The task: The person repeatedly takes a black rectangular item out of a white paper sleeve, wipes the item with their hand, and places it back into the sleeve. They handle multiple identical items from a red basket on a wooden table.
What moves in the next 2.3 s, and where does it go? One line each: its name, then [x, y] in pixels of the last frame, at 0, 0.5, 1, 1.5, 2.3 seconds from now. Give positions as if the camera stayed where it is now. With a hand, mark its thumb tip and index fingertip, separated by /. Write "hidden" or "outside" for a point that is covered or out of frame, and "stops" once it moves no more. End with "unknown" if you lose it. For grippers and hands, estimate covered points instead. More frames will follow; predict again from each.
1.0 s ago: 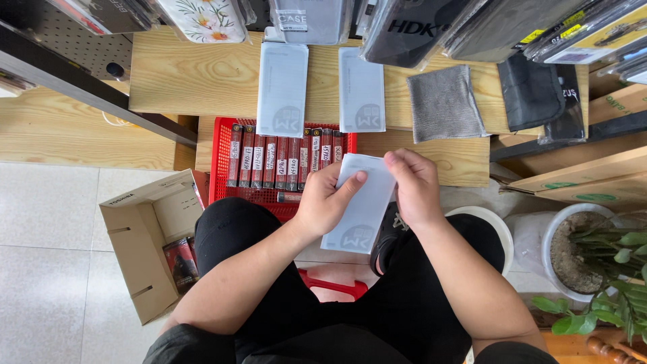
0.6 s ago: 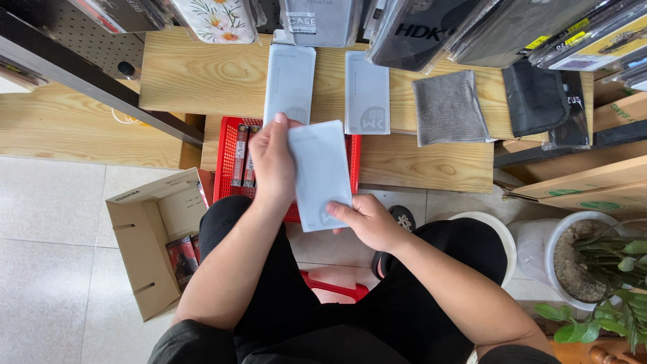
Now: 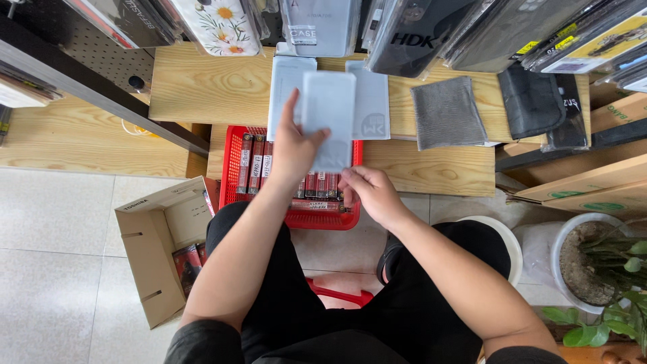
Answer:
white paper sleeve with grey logo: [329, 119] [292, 95] [298, 93] stops
white paper sleeve with grey logo: [370, 100] [370, 100] [372, 101] [366, 120] [315, 146]
left hand: [322, 131]/[293, 93] [289, 109]/[276, 83] [298, 113]/[280, 92] [330, 139]/[339, 128] [297, 111]/[338, 114]
right hand: [344, 170]/[338, 188] [362, 126]/[394, 105] [372, 126]/[401, 102] [365, 143]/[368, 150] [376, 153]/[379, 143]

